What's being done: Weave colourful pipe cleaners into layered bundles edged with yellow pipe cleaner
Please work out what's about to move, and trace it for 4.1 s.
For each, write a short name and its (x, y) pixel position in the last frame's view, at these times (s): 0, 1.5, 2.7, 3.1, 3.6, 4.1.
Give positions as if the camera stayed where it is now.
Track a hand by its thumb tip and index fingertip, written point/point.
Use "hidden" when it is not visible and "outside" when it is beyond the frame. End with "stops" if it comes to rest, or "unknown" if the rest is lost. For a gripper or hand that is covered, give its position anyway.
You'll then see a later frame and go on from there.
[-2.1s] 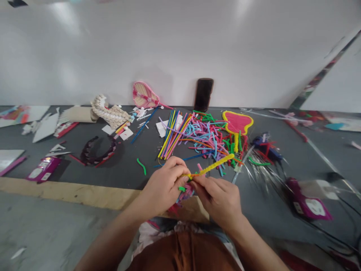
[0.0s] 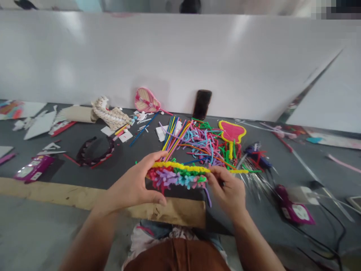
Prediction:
woven multicolour pipe cleaner fan with yellow handle: (178, 175) (156, 187) (155, 186) (155, 184) (179, 166) (176, 167)
left hand: (170, 191)/(167, 152) (166, 230)/(172, 197) (171, 218)/(178, 195) (158, 217)/(167, 198) unknown
right hand: (208, 172)/(206, 173) (200, 193)/(189, 190) (195, 187)/(192, 185) (190, 184)/(188, 184) (187, 202)/(189, 193) (188, 190)/(191, 187)

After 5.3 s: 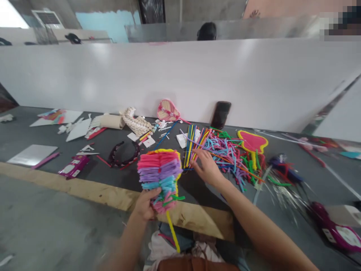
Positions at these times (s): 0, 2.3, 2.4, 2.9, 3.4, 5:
woven multicolour pipe cleaner fan with yellow handle: (161, 178) (156, 164) (156, 163) (181, 164) (186, 165) (174, 162)
long yellow pipe cleaner: hidden (313, 166) (243, 141) (209, 174) (212, 172) (197, 175)
left hand: (163, 189)/(163, 184) (152, 170)/(154, 167) (155, 168)/(157, 166) (177, 171)/(178, 175) (183, 174)/(182, 175) unknown
right hand: (191, 161)/(188, 153) (253, 150)/(252, 151) (256, 154)/(252, 154) (204, 176)/(198, 176) (203, 177)/(201, 180) (185, 189)/(183, 195)

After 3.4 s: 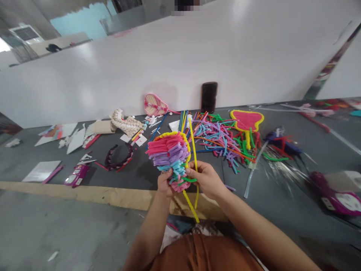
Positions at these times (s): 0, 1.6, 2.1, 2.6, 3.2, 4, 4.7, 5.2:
woven multicolour pipe cleaner fan with yellow handle: (171, 159) (155, 159) (157, 157) (157, 158) (176, 176) (180, 184) (174, 184) (171, 188)
long yellow pipe cleaner: (196, 163) (179, 168) (192, 165) (185, 172) (213, 149) (206, 153) (189, 167) (186, 169)
right hand: (185, 169)/(187, 172) (167, 184)/(168, 189) (176, 178)/(173, 181) (181, 182)/(183, 190) (195, 155)/(193, 156) (193, 164)/(190, 167) (185, 182)/(186, 186) (181, 184)/(184, 186)

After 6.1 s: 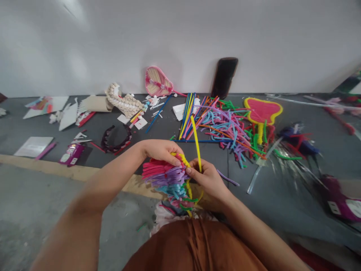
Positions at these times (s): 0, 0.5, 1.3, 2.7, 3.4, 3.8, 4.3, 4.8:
woven multicolour pipe cleaner fan with yellow handle: (170, 181) (159, 167) (170, 154) (184, 150) (185, 150) (187, 149) (195, 154) (196, 150)
long yellow pipe cleaner: (199, 160) (229, 154) (221, 155) (205, 161) (198, 163) (200, 168) (208, 162) (206, 155)
left hand: (182, 170)/(182, 169) (157, 148)/(161, 147) (151, 146)/(156, 131) (187, 143)/(188, 144) (190, 146)/(193, 143) (193, 147)/(194, 146) (197, 154)/(198, 157) (199, 152)/(201, 154)
right hand: (184, 168)/(189, 172) (226, 155)/(220, 152) (212, 153)/(205, 154) (216, 175)/(208, 176) (202, 174)/(197, 172) (209, 183)/(202, 178) (232, 164)/(225, 171) (212, 155)/(215, 156)

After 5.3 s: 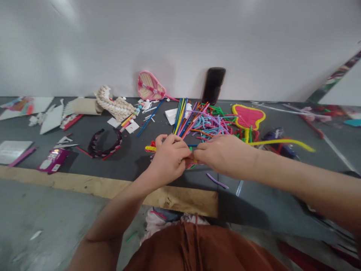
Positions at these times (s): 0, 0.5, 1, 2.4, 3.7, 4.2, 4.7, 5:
woven multicolour pipe cleaner fan with yellow handle: (186, 158) (188, 159) (186, 158) (186, 159) (185, 155) (183, 160) (180, 163) (179, 164)
long yellow pipe cleaner: (265, 142) (194, 160) (193, 161) (192, 163) (241, 168) (251, 179) (244, 181) (190, 166)
left hand: (184, 158)/(189, 163) (189, 157)/(190, 163) (189, 160)/(190, 157) (187, 163)/(190, 166) (191, 156)/(187, 157) (185, 163)/(187, 161) (186, 165)/(185, 165) (184, 165)/(183, 168)
right hand: (203, 159)/(202, 162) (193, 158)/(196, 162) (197, 160)/(198, 163) (192, 161)/(197, 164) (191, 160)/(195, 165) (194, 164)/(196, 167) (188, 167)/(191, 170) (190, 167)/(191, 170)

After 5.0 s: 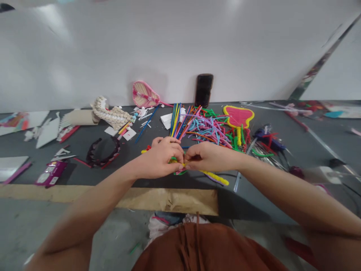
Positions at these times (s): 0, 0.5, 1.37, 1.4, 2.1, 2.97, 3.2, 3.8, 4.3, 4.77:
woven multicolour pipe cleaner fan with yellow handle: (177, 165) (183, 177) (180, 200) (182, 201) (182, 211) (185, 213) (188, 215) (179, 213) (179, 214) (183, 217)
long yellow pipe cleaner: (187, 166) (197, 158) (215, 144) (217, 150) (205, 175) (222, 183) (213, 188) (195, 183) (202, 194) (230, 163)
left hand: (182, 166)/(181, 168) (182, 171)/(185, 177) (177, 177)/(173, 181) (179, 179)/(175, 183) (189, 186)/(189, 189) (193, 187)/(193, 190) (196, 193)/(194, 197) (188, 185)/(188, 190) (186, 188)/(187, 192) (194, 195)/(195, 201)
right hand: (187, 167)/(188, 170) (187, 171)/(193, 174) (216, 141)/(214, 144) (216, 141)/(211, 142) (195, 186)/(190, 176) (201, 188)/(201, 186) (193, 194)/(193, 194) (203, 207)/(192, 202) (219, 196)/(212, 199) (253, 130)/(254, 135)

